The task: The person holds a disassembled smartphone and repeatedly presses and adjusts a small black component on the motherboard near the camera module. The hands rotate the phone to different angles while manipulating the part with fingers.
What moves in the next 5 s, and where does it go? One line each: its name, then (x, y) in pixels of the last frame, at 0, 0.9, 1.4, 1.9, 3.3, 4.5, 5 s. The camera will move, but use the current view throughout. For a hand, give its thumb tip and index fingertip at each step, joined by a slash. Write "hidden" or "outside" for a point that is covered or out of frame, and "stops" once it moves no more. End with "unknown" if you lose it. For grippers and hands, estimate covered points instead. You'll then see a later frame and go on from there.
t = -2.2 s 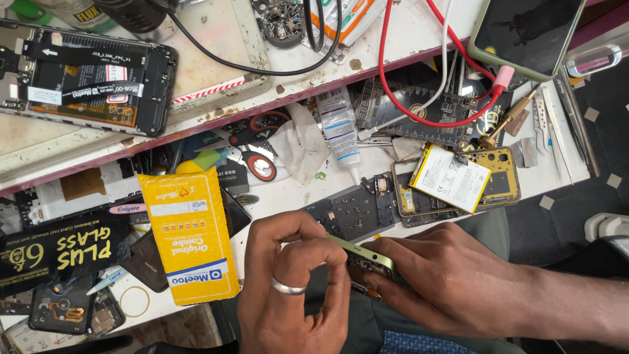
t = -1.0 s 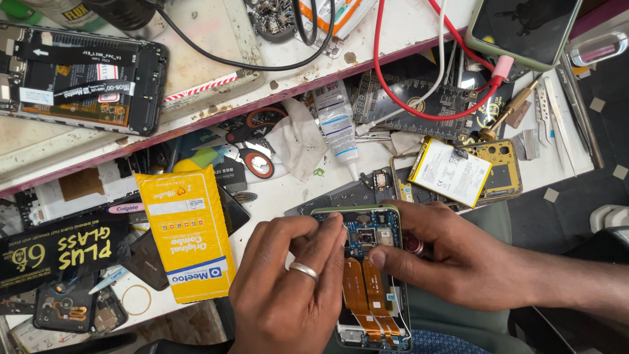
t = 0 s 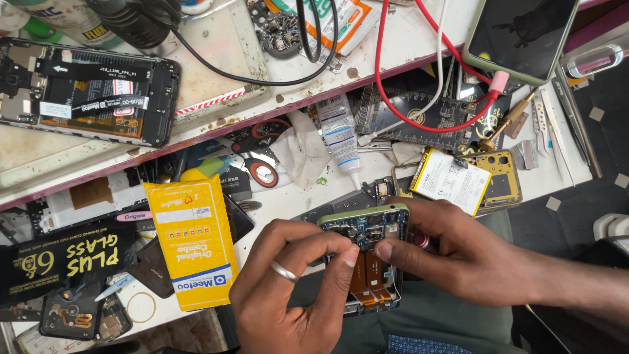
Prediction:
opened green smartphone with orange flex cables: (366, 258) (370, 252) (364, 265) (363, 272) (361, 273) (376, 288) (370, 271)
red-capped precision screwdriver: (420, 239) (423, 242) (416, 256) (414, 269) (419, 254) (422, 238) (426, 246)
left hand: (349, 249)/(342, 243) (363, 258)/(350, 250) (346, 250)/(334, 248) (344, 254)/(329, 254) (347, 255)/(338, 233) (328, 232)/(330, 214) (300, 216)/(308, 199)
right hand: (383, 252)/(368, 246) (383, 256)/(375, 242) (380, 271)/(382, 259) (378, 279)/(383, 272) (380, 271)/(362, 255) (385, 253)/(364, 252) (387, 268)/(375, 275)

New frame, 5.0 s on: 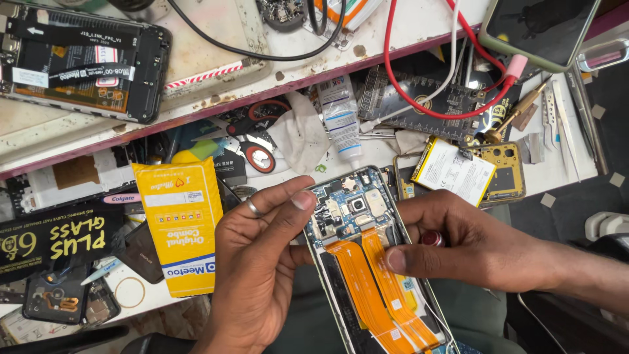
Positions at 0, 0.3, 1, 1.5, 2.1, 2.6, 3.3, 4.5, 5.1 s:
opened green smartphone with orange flex cables: (374, 264) (373, 263) (370, 260) (366, 259) (358, 246) (349, 236) (353, 241) (356, 255) (358, 248)
red-capped precision screwdriver: (432, 239) (430, 239) (432, 235) (431, 236) (431, 251) hidden hidden (423, 248) (422, 250)
left hand: (301, 204)/(310, 187) (298, 199)/(317, 182) (311, 203)/(327, 175) (324, 204)/(315, 177) (332, 221)/(275, 183) (322, 238)/(266, 188) (325, 235)/(293, 182) (328, 216)/(325, 197) (334, 227)/(323, 218)
right hand: (391, 261)/(377, 268) (387, 259)/(389, 274) (396, 252)/(387, 266) (389, 258)/(377, 256) (386, 269)/(407, 261) (379, 266)/(396, 249) (376, 269)/(378, 246) (382, 271)/(361, 241) (383, 270)/(396, 258)

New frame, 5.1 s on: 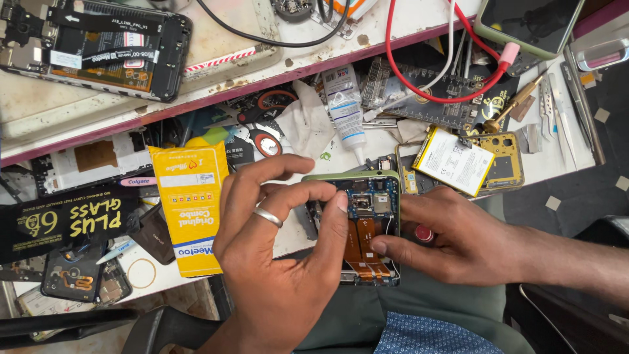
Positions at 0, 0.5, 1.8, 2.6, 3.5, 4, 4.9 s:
opened green smartphone with orange flex cables: (360, 226) (359, 217) (359, 223) (357, 232) (359, 237) (360, 241) (362, 219)
red-capped precision screwdriver: (423, 233) (424, 220) (420, 237) (423, 234) (428, 230) (429, 232) hidden
left hand: (338, 201)/(327, 190) (338, 201)/(330, 190) (335, 202)/(321, 199) (340, 202)/(306, 188) (345, 203)/(344, 190) (342, 205)/(344, 196) (329, 190)/(315, 155)
right hand: (384, 251)/(398, 240) (380, 235)/(376, 220) (383, 250)/(391, 237) (380, 254)/(389, 243) (385, 256)/(379, 242) (385, 261)/(384, 249) (383, 247)/(382, 225)

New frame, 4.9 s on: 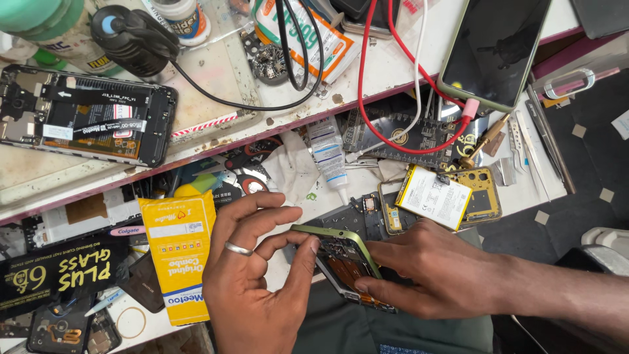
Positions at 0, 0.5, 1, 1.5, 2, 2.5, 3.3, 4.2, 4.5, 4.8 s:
opened green smartphone with orange flex cables: (344, 265) (342, 264) (342, 267) (340, 273) (346, 274) (347, 280) (345, 279) (346, 285) (355, 286) (352, 289)
red-capped precision screwdriver: hidden hidden hidden (400, 281) (403, 267) (403, 273) (404, 278) (405, 268) stops
left hand: (311, 241)/(295, 211) (311, 249)/(296, 215) (310, 254)/(291, 223) (308, 249)/(295, 222) (315, 240)/(304, 228) (319, 244)/(314, 230) (318, 245)/(307, 215) (311, 245)/(307, 231) (303, 242)/(307, 219) (311, 250)/(309, 226)
right hand: (367, 291)/(365, 269) (365, 296)/(359, 271) (370, 299)/(350, 264) (365, 293)/(356, 266) (364, 288)/(392, 280) (364, 293)/(388, 279) (366, 296)/(397, 285) (361, 287)/(384, 294) (364, 282)/(371, 296) (367, 288)/(380, 295)

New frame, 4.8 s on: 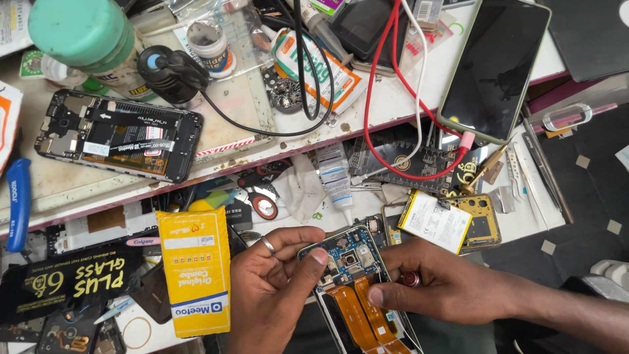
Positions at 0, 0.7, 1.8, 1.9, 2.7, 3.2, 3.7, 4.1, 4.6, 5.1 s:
opened green smartphone with orange flex cables: (359, 297) (362, 296) (360, 276) (357, 278) (358, 281) (355, 276) (348, 277) (347, 278) (362, 310) (372, 319)
red-capped precision screwdriver: (411, 279) (412, 276) hidden hidden hidden hidden hidden hidden (424, 255) hidden
left hand: (321, 258)/(320, 236) (325, 251)/(327, 231) (342, 270)/(337, 226) (335, 269)/(335, 226) (336, 272)/(341, 230) (341, 261)/(336, 232) (337, 269)/(310, 219) (335, 272)/(318, 221) (350, 289)/(344, 264) (354, 293)/(348, 265)
right hand: (372, 296)/(385, 305) (373, 290)/(388, 303) (369, 297)/(378, 286) (367, 300)/(387, 291) (369, 305)/(387, 289) (370, 298)/(378, 287) (370, 302)/(390, 290) (370, 297)/(388, 286) (374, 276)/(380, 241) (378, 294)/(368, 276)

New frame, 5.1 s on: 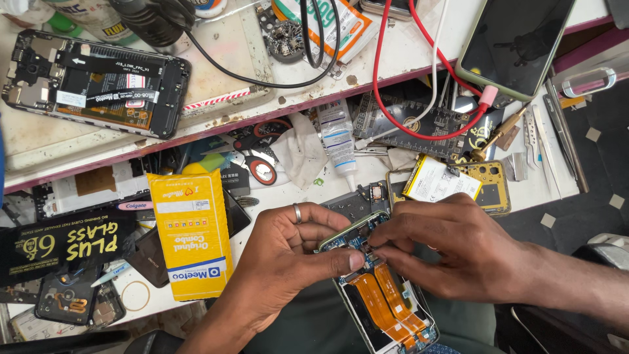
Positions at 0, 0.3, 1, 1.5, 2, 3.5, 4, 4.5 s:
opened green smartphone with orange flex cables: (377, 287) (382, 283) (368, 266) (362, 263) (363, 269) (360, 252) (359, 259) (357, 259)
red-capped precision screwdriver: hidden hidden hidden hidden (423, 231) (433, 210) (429, 210) (426, 211)
left hand: (359, 260)/(352, 231) (359, 265)/(349, 231) (361, 262)/(351, 241) (357, 254)/(352, 237) (350, 247)/(343, 226) (347, 235)/(348, 214) (347, 231)/(350, 218) (346, 230)/(349, 220)
right hand: (384, 262)/(374, 243) (386, 264)/(372, 247) (382, 260)/(379, 247) (380, 263)/(391, 248) (377, 259)/(373, 241) (380, 238)/(385, 225) (380, 240)/(370, 219) (370, 239)/(366, 224)

